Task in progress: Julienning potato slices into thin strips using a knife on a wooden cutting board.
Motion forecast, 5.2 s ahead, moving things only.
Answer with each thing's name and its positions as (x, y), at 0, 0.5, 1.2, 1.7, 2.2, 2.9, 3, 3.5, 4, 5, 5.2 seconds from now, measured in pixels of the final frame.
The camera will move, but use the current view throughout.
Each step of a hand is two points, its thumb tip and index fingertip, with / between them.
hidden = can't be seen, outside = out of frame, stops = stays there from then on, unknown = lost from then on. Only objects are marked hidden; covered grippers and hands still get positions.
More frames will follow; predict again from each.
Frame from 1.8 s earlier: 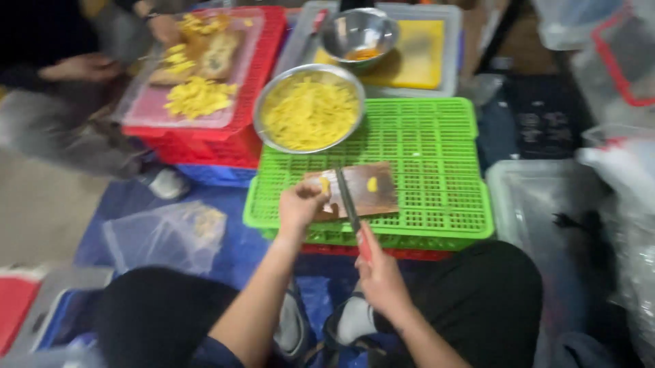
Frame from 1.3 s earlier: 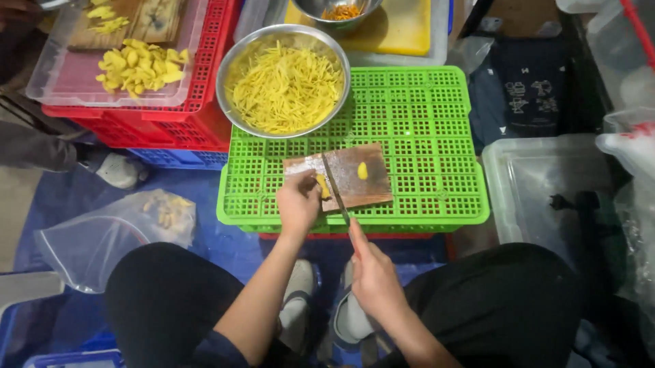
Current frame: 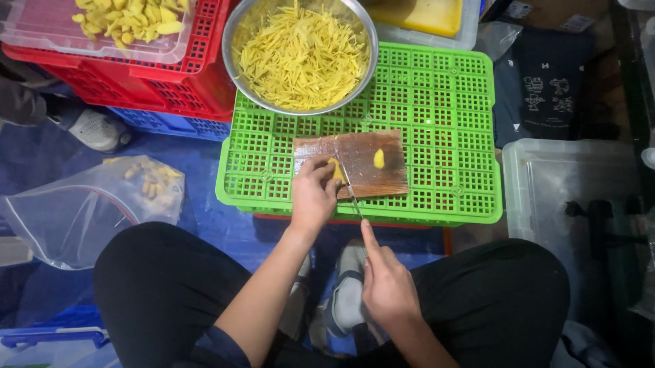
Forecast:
red-handled kitchen knife: (352, 196) (350, 197) (350, 188) (357, 195) (353, 198) (351, 196) (349, 193) (351, 188) (352, 193) (347, 186) (347, 183)
right hand: (367, 265)/(365, 222) (365, 267)/(363, 225) (357, 246)/(355, 206) (370, 258)/(371, 218) (363, 259)/(364, 217) (363, 260)/(362, 216) (360, 259)/(359, 216) (361, 245)/(358, 204) (363, 254)/(361, 210) (355, 247)/(353, 204) (353, 238)/(351, 197)

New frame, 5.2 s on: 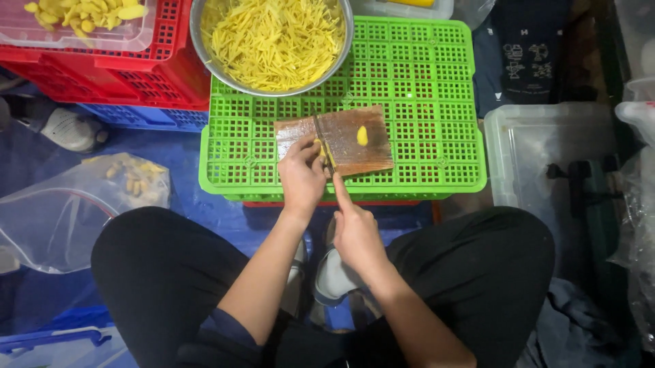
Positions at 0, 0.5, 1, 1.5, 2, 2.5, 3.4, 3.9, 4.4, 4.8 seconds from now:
right hand: (340, 216)/(335, 175) (352, 225)/(348, 183) (346, 230)/(343, 187) (341, 224)/(336, 183) (346, 227)/(343, 186) (348, 233)/(343, 190) (341, 219)/(336, 176) (349, 231)/(344, 187) (346, 231)/(340, 187) (344, 225)/(338, 182)

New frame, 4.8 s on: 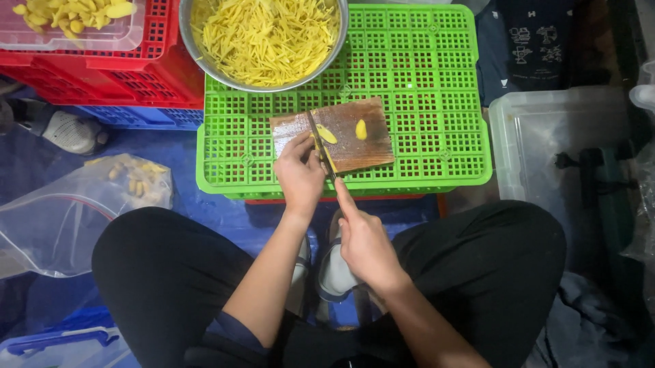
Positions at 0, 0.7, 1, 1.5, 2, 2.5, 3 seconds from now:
red-handled kitchen knife: (327, 164) (329, 159) (335, 157) (334, 154) (338, 169) (340, 169) (334, 171)
peeled yellow potato piece: (317, 147) (321, 151) (326, 151) stops
left hand: (317, 151)/(313, 138) (310, 149)/(309, 134) (315, 148)/(314, 135) (300, 148)/(290, 141) (350, 130)/(358, 113) (324, 169)/(325, 171) (316, 131)/(342, 124)
right hand: (343, 223)/(337, 179) (351, 216)/(339, 173) (356, 209)/(342, 168) (350, 210)/(340, 171) (354, 220)/(342, 184) (351, 223)/(339, 183) (346, 222)/(334, 181)

